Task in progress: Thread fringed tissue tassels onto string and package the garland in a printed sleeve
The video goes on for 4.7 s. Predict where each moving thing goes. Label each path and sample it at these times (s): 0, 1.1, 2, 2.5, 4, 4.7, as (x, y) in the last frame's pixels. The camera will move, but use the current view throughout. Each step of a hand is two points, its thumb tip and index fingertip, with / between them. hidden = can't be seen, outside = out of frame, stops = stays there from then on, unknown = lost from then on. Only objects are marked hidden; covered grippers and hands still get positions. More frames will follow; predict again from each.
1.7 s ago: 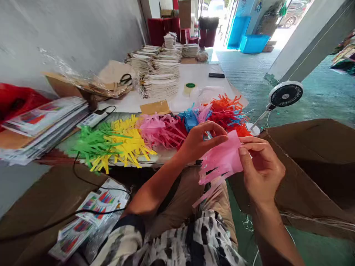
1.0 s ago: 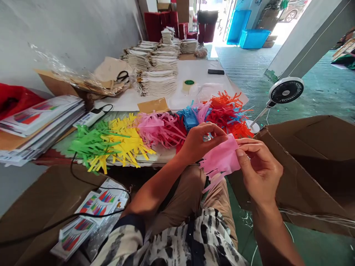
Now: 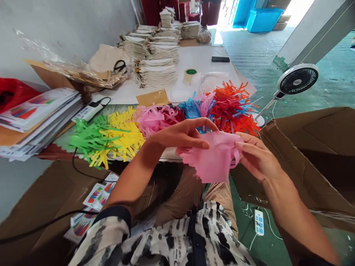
pink fringed tissue tassel: (215, 155) (212, 144) (209, 147) (216, 145) (210, 145) (208, 150)
left hand: (213, 150)/(218, 136) (206, 158)/(212, 154) (198, 144)/(195, 147) (210, 153)/(214, 144) (204, 150)/(205, 149) (184, 143)/(193, 138)
right hand: (233, 143)/(232, 146) (218, 160)/(213, 155) (217, 144)/(222, 150) (217, 144)/(222, 148) (214, 151)/(210, 151) (216, 157)/(213, 156)

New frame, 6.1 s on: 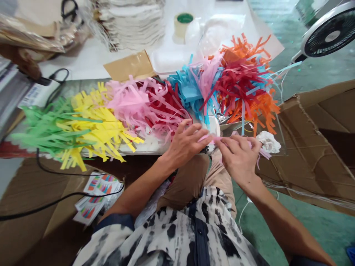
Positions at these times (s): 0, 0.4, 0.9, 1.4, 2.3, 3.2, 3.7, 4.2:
left hand: (204, 139)/(213, 137) (175, 133)/(179, 140) (208, 141)/(205, 141) (199, 134)/(195, 135) (190, 132)/(193, 133) (201, 132)/(200, 130) (209, 142)/(204, 142) (207, 143)/(205, 143)
right hand: (223, 145)/(216, 140) (228, 150)/(223, 144) (220, 143)/(219, 141) (223, 139)/(226, 142) (225, 145)/(223, 144) (221, 138)/(223, 140) (214, 139)/(212, 143) (215, 140)/(213, 143)

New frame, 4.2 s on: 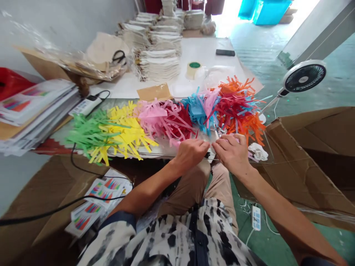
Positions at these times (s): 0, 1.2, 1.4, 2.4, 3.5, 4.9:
pink fringed tissue tassel: (211, 146) (154, 149) (150, 147) (143, 145) (162, 158) (185, 154)
left hand: (209, 146)/(208, 148) (166, 137)/(166, 140) (163, 137)/(164, 139) (157, 132)/(158, 135) (181, 143)/(182, 145) (200, 152)/(200, 152)
right hand: (215, 144)/(213, 147) (172, 102)/(176, 107) (179, 91)/(181, 91) (181, 100)/(180, 98) (181, 139)/(182, 136) (201, 150)/(203, 147)

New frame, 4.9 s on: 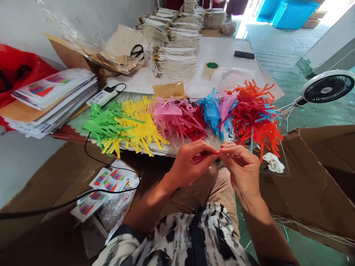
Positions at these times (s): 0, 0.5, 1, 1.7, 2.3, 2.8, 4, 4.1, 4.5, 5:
pink fringed tissue tassel: (206, 158) (205, 165) (212, 162) (224, 90) (221, 102) stops
left hand: (219, 157)/(219, 157) (223, 156)/(214, 151) (222, 154)/(219, 156) (153, 135)/(154, 136) (137, 137)/(140, 135) (133, 130)/(134, 131) (132, 132)/(134, 133) (131, 131)/(135, 132) (128, 128)/(129, 131) (129, 130)/(126, 133)
right hand: (219, 155)/(223, 152) (224, 154)/(224, 149) (227, 145)/(225, 145) (219, 109)/(215, 102) (158, 134)/(154, 135) (137, 131)/(136, 131) (137, 128)/(137, 130) (137, 129)/(137, 130) (136, 128)/(135, 131) (134, 129)/(134, 131)

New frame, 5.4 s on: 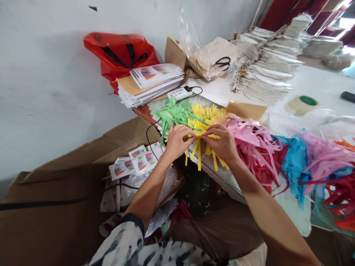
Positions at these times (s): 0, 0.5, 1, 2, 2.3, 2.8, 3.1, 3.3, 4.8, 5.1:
yellow fringed tissue sheet: (200, 133) (200, 129) (202, 131) outside outside hidden hidden hidden (325, 241) (323, 231)
left hand: (198, 137)/(196, 138) (192, 132)/(194, 131) (197, 144)/(196, 140) unknown
right hand: (204, 135)/(202, 136) (207, 131)/(205, 133) (210, 128)/(209, 130) unknown

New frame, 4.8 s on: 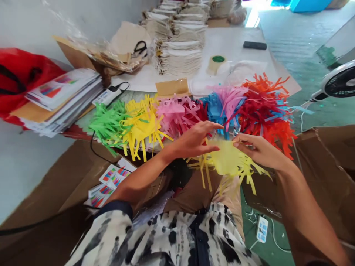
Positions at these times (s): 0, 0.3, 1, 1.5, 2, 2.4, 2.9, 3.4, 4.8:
yellow fringed tissue sheet: (226, 158) (229, 152) (228, 154) (226, 151) (227, 152) (225, 151) (234, 152) (225, 151) (229, 150)
left hand: (220, 149)/(225, 130) (219, 150)/(221, 134) (218, 164)/(229, 155) (216, 153)/(214, 154) (215, 146)/(210, 147) (214, 146)/(210, 146) (223, 151)/(226, 154) (200, 146)/(207, 151) (226, 158)/(224, 154)
right hand: (232, 145)/(234, 148) (240, 137)/(244, 143) (229, 163)/(231, 147) (235, 159)/(234, 159) (237, 151)/(241, 158) (236, 149)/(242, 158) (264, 150)/(262, 142) (240, 167)/(234, 160) (235, 158)/(233, 157)

